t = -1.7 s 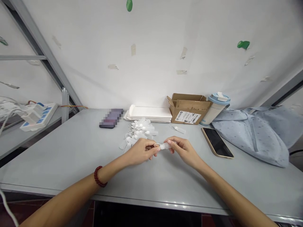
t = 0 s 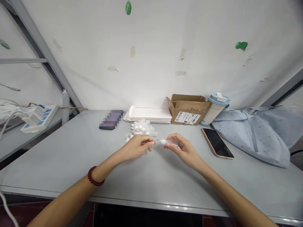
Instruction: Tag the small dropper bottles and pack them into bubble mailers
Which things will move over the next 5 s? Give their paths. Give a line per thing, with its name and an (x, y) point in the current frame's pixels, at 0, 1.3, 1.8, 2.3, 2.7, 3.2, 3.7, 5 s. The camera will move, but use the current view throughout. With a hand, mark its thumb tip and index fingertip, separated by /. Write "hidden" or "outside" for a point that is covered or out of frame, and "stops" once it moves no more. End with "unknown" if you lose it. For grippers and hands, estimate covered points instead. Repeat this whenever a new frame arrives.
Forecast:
small translucent dropper bottle: (167, 143) (166, 145) (164, 148) (164, 149) (164, 148) (165, 149) (160, 149) (132, 126)
left hand: (155, 143)/(155, 148) (157, 141)/(154, 151) (157, 147)/(155, 156) (158, 149)/(155, 158) (156, 145)/(154, 154) (157, 147)/(154, 154) (152, 146)/(149, 152) (133, 122)/(130, 130)
right hand: (168, 143)/(167, 142) (166, 146)/(164, 144) (164, 149)/(162, 148) (163, 151)/(160, 150) (163, 148)/(160, 147) (163, 150)/(160, 149) (161, 151)/(158, 150) (163, 118)/(162, 118)

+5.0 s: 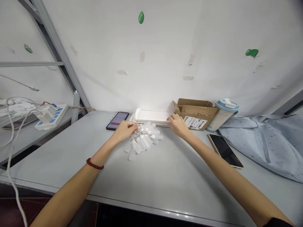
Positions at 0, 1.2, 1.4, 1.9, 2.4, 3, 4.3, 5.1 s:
white bubble mailer: (155, 115) (177, 143) (181, 149) (180, 145) (185, 144) stops
small translucent dropper bottle: hidden hidden hidden hidden hidden (141, 131) (153, 134) (153, 132)
left hand: (140, 125)/(137, 132) (156, 144)/(157, 143) (162, 155)/(162, 156) (151, 133)/(149, 141) (143, 132)/(142, 136) (144, 132)/(141, 134) (151, 134)/(151, 137) (150, 132)/(152, 133)
right hand: (169, 122)/(167, 121) (172, 151)/(167, 133) (167, 162)/(163, 138) (173, 149)/(168, 138) (175, 146)/(171, 136) stops

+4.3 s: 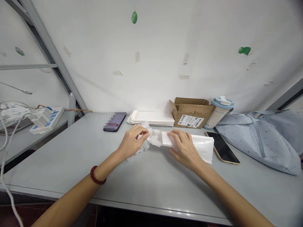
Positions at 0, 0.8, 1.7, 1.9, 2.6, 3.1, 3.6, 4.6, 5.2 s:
white bubble mailer: (183, 144) (182, 144) (187, 145) (187, 145) (179, 150) (184, 145) (184, 145) (178, 152) (175, 154)
small translucent dropper bottle: hidden hidden (143, 130) (144, 128) (152, 137) hidden hidden hidden hidden
small translucent dropper bottle: hidden hidden hidden hidden hidden hidden (138, 132) (151, 136) hidden
left hand: (148, 134)/(149, 136) (147, 132)/(149, 132) (142, 131)/(143, 133) (141, 129)/(142, 132) (155, 142)/(159, 145) (137, 129)/(137, 127) (138, 131)/(138, 134) (155, 143)/(159, 145) (154, 139)/(156, 138)
right hand: (174, 145)/(168, 136) (173, 146)/(167, 136) (174, 143)/(171, 133) (175, 144)/(171, 134) (169, 151)/(162, 140) (174, 144)/(170, 134) (173, 145)/(168, 135) (168, 152)/(162, 141) (168, 152)/(159, 140)

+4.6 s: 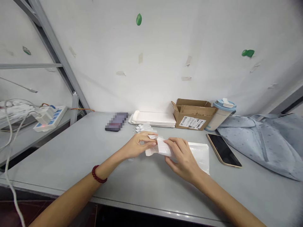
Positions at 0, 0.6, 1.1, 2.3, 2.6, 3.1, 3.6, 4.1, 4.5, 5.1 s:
white bubble mailer: (180, 153) (178, 155) (189, 151) (188, 136) (187, 135) stops
white bubble mailer: (154, 117) (154, 117) (154, 117) (154, 117) (154, 117) (154, 116) (159, 126) (174, 131) (182, 146) (191, 146)
left hand: (156, 143)/(160, 146) (156, 140)/(158, 139) (158, 148)/(164, 138) (165, 132)/(166, 126) (155, 120)/(157, 117) (150, 121)/(151, 123) (159, 135)/(161, 138) (148, 123)/(146, 115) (159, 142)/(160, 143) (149, 127)/(147, 133)
right hand: (170, 154)/(163, 142) (169, 153)/(160, 141) (174, 147)/(165, 144) (180, 143)/(177, 138) (179, 143)/(176, 138) (176, 145)/(174, 140) (176, 141)/(171, 128) (182, 140)/(169, 128) (170, 154)/(166, 132) (174, 147)/(171, 130)

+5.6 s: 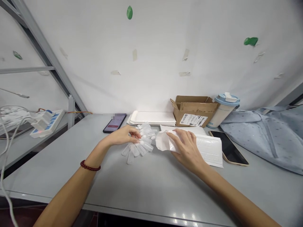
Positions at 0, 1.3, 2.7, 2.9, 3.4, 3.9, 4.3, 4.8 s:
white bubble mailer: (190, 146) (188, 149) (194, 156) stops
small translucent dropper bottle: hidden (142, 133) (156, 142) (164, 147) hidden hidden hidden hidden
small translucent dropper bottle: hidden hidden hidden hidden hidden (150, 161) (153, 143) (152, 140)
left hand: (140, 141)/(141, 140) (141, 134)/(143, 132) (155, 141)/(154, 140) (162, 147)/(163, 147) (159, 152)/(167, 156) (144, 164)/(155, 164) (155, 145)/(157, 141) (155, 141)/(154, 138)
right hand: (176, 147)/(168, 134) (175, 150)/(168, 133) (172, 151)/(166, 139) (171, 152)/(165, 141) (169, 157)/(161, 147) (170, 155)/(163, 143) (171, 153)/(164, 140) (171, 153)/(165, 140)

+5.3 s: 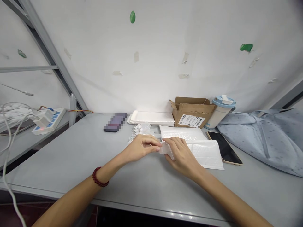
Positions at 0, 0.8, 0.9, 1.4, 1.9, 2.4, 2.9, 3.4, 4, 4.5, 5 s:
white bubble mailer: (192, 153) (189, 154) (189, 154) (172, 149) (170, 144) (181, 142) (191, 153) (192, 153) stops
left hand: (160, 148)/(163, 148) (163, 152)/(166, 153) (163, 153)/(164, 154) (161, 148)/(157, 150) (156, 139)/(156, 141) (155, 139)/(160, 138) (166, 154)/(159, 157) (166, 161)/(167, 141) (167, 162)/(171, 161) (144, 122)/(147, 122) (142, 118)/(142, 120)
right hand: (168, 152)/(162, 141) (167, 156)/(160, 145) (166, 157)/(160, 145) (168, 157)/(159, 142) (171, 150)/(158, 145) (175, 149)/(163, 148) (174, 145)/(167, 143) (172, 143)/(168, 141) (169, 143)/(167, 144) (167, 145)/(165, 148) (166, 147)/(165, 150)

